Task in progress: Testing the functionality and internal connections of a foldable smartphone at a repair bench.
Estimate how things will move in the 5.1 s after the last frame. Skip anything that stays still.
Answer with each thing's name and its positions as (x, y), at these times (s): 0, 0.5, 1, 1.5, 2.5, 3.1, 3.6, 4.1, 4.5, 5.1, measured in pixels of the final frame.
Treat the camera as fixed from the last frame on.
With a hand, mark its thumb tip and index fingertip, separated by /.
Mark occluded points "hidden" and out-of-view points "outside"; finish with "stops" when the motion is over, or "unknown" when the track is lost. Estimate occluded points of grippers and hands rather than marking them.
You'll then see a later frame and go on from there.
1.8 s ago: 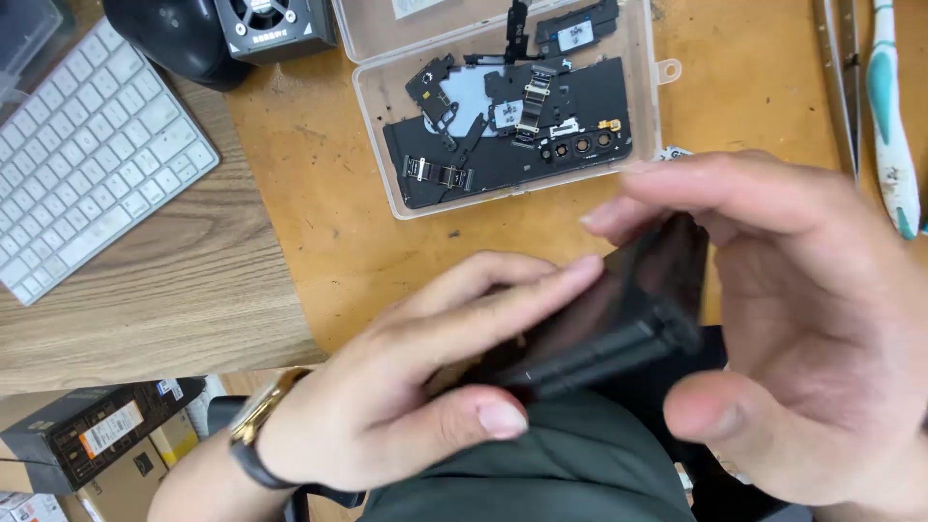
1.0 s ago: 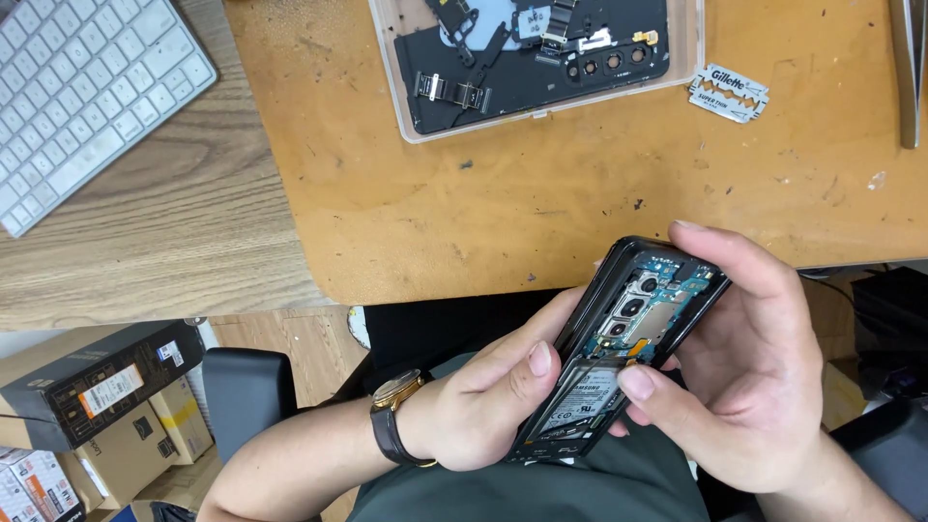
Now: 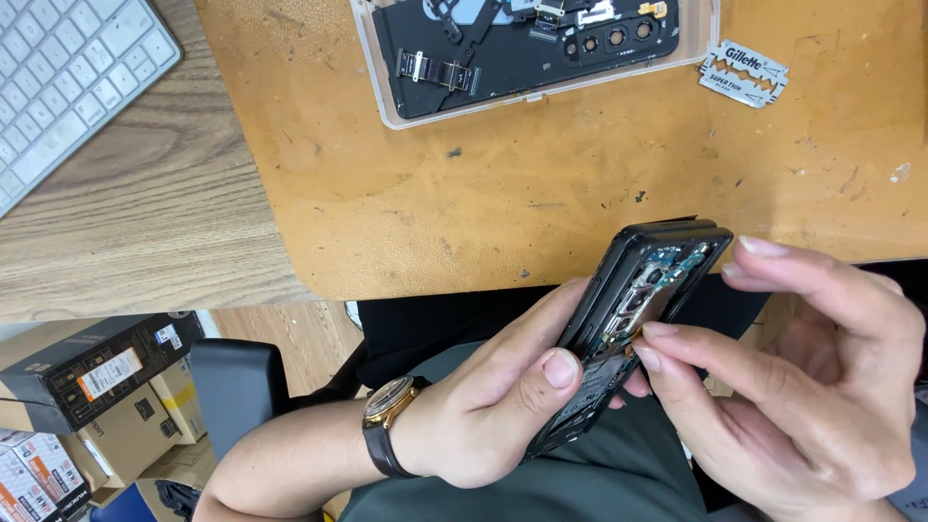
black foldable smartphone: (621, 331) (632, 335) (627, 338) (634, 352) (665, 348) (668, 342) (663, 349) (671, 355) (659, 344) (647, 355)
left hand: (566, 367)/(646, 321) (566, 393)/(641, 297) (605, 447)/(656, 319) (620, 491)/(657, 321) (574, 415)/(665, 312) (582, 392)/(661, 303) (583, 378)/(646, 356) (582, 399)/(651, 324) (556, 410)/(644, 309) (605, 427)/(635, 305)
right hand: (648, 319)/(671, 326) (649, 369)/(674, 373) (655, 398)/(790, 242) (647, 396)/(779, 269) (661, 391)/(764, 268) (655, 385)/(765, 265) (661, 392)/(773, 268) (661, 397)/(751, 283) (697, 435)/(740, 266) (653, 387)/(735, 274)

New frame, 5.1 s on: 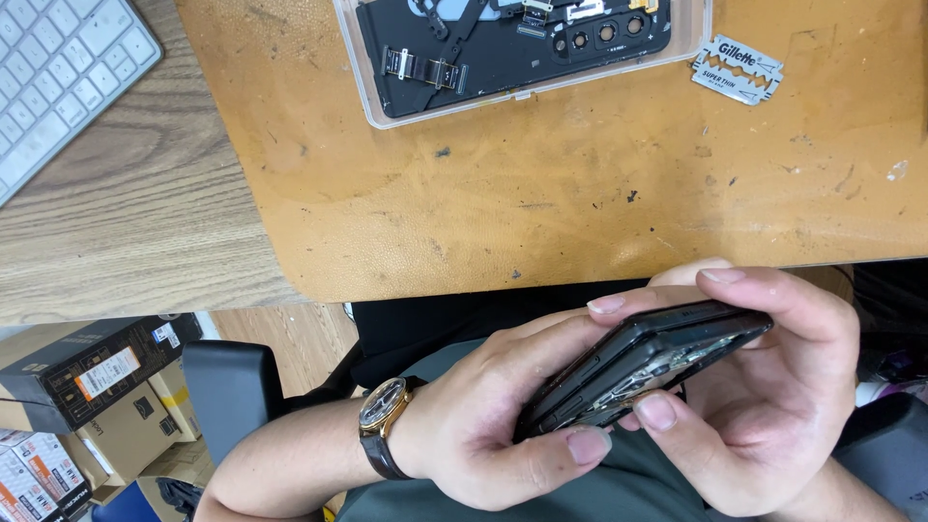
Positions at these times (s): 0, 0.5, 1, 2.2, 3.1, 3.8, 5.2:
black foldable smartphone: (638, 365) (641, 363) (632, 362) (632, 345) (612, 329) (640, 347) (630, 451)
left hand: (595, 441)/(626, 314) (600, 450)/(643, 320) (544, 381)/(651, 311) (558, 370)/(635, 313) (538, 350)/(591, 238) (588, 442)/(578, 269) (562, 350)/(620, 452)
right hand: (645, 397)/(728, 282) (649, 388)/(719, 280) (652, 381)/(720, 270) (661, 372)/(763, 231) (613, 401)/(764, 207) (689, 441)/(725, 227) outside/(664, 292)

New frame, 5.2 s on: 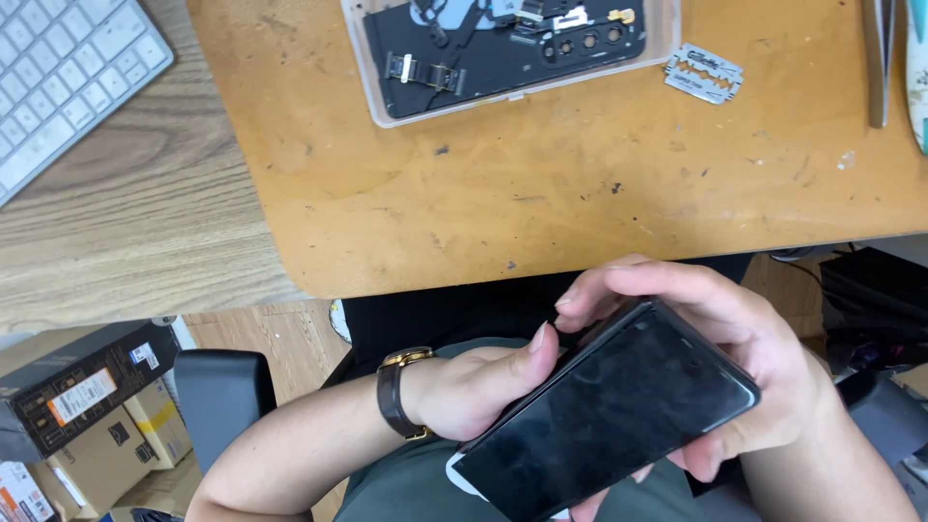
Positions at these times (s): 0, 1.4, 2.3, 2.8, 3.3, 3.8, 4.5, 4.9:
black foldable smartphone: (609, 418) (332, 254) (327, 258) (399, 274) (527, 502) (525, 513) (518, 497) (513, 495)
left hand: (546, 336)/(601, 429) (204, 255)/(416, 192) (222, 259)/(415, 188) (344, 307)/(355, 336) outside/(556, 513) outside outside/(487, 489) outside
right hand: (723, 465)/(631, 270) (629, 239)/(616, 230) (619, 254)/(605, 242) (622, 252)/(609, 246) outside/(681, 477) outside/(672, 510) outside/(668, 512) outside

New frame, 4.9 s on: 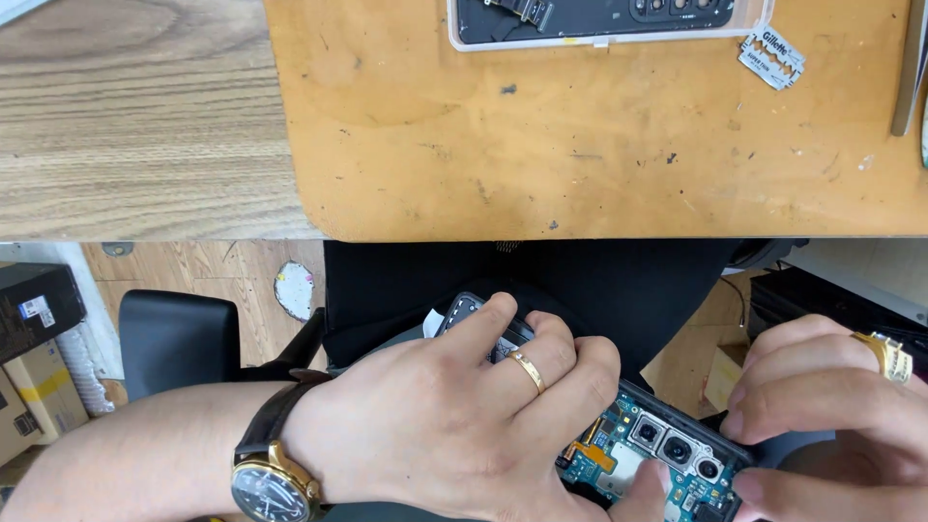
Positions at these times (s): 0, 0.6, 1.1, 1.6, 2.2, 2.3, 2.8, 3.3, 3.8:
black foldable smartphone: (602, 428) (598, 440) (624, 423) (595, 301) (579, 281) (577, 277) (565, 238) (579, 147) (543, 142)
left hand: (623, 485)/(680, 457) (588, 473)/(631, 438) (588, 478)/(642, 398) (533, 326)/(573, 273) (546, 278)/(570, 252) (542, 270)/(574, 246) (511, 179)/(581, 187) (449, 76)/(689, 166) (378, 74)/(691, 157)
right hand: (716, 495)/(721, 488) (717, 474)/(734, 442) (763, 438)/(725, 408) (686, 369)/(670, 285) (708, 334)/(689, 238) (700, 328)/(708, 217) (675, 335)/(700, 260) (596, 380)/(587, 364) (607, 426)/(603, 431)

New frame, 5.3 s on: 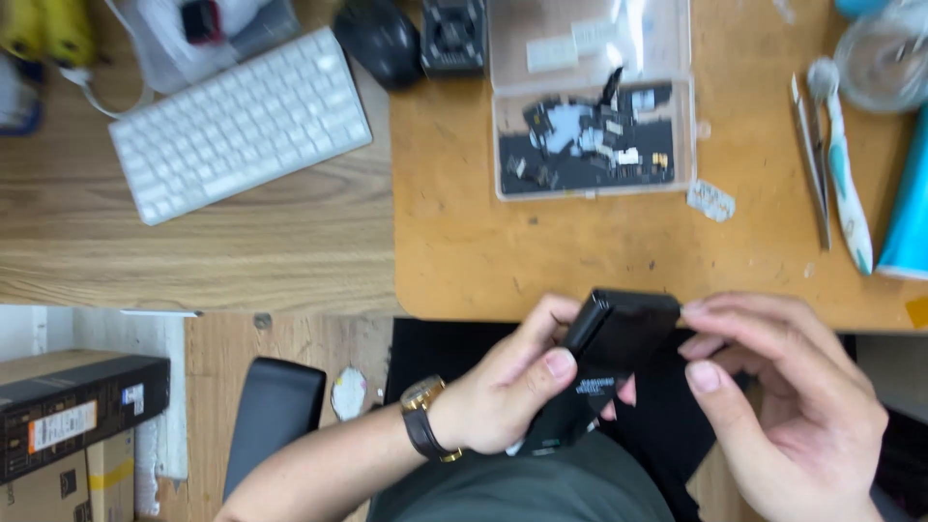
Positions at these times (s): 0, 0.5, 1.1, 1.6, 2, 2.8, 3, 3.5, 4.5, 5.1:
black foldable smartphone: (602, 370) (605, 383) (615, 408) (641, 419) (637, 427) (625, 387) (622, 380) (626, 357) (618, 310) (622, 312)
left hand: (562, 366)/(600, 340) (571, 372)/(607, 346) (577, 411)/(606, 374) (585, 463)/(617, 400) (584, 472)/(620, 411) (583, 346)/(614, 346) (587, 326)/(651, 325) (581, 313)/(611, 326) (581, 270)/(609, 281) (585, 269)/(613, 284)
right hand: (690, 359)/(693, 317) (695, 353)/(695, 335) (722, 352)/(699, 325) (704, 450)/(707, 370) (678, 435)/(660, 359) (650, 337)/(642, 300) (651, 321)/(643, 285) (654, 306)/(651, 270) (652, 275)/(653, 240) (660, 269)/(656, 234)

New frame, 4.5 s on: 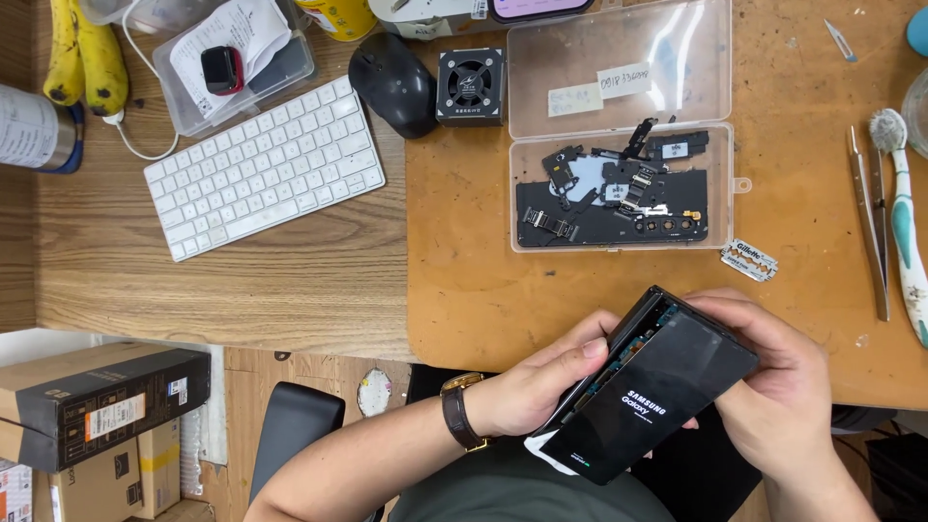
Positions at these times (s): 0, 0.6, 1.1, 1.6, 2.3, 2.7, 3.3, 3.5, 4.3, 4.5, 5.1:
black foldable smartphone: (641, 389) (644, 397) (652, 399) (650, 386) (656, 394) (664, 396) (661, 389) (658, 388) (663, 395) (664, 409) (653, 400)
left hand: (601, 346)/(632, 353) (604, 349)/(636, 356) (607, 354)/(635, 364) (606, 348)/(633, 355) (612, 368)/(642, 373) (616, 376)/(651, 372) (608, 362)/(643, 371) (606, 372)/(642, 372) (595, 386)/(651, 371) (605, 404)/(658, 386) (605, 400)/(664, 399)
right hand: (680, 350)/(683, 310) (689, 356)/(686, 312) (700, 361)/(691, 318) (688, 365)/(691, 313) (702, 384)/(696, 335) (705, 392)/(698, 337) (705, 380)/(692, 333) (709, 390)/(689, 336) (696, 419)/(696, 364) (686, 434)/(698, 373) (717, 400)/(689, 381)

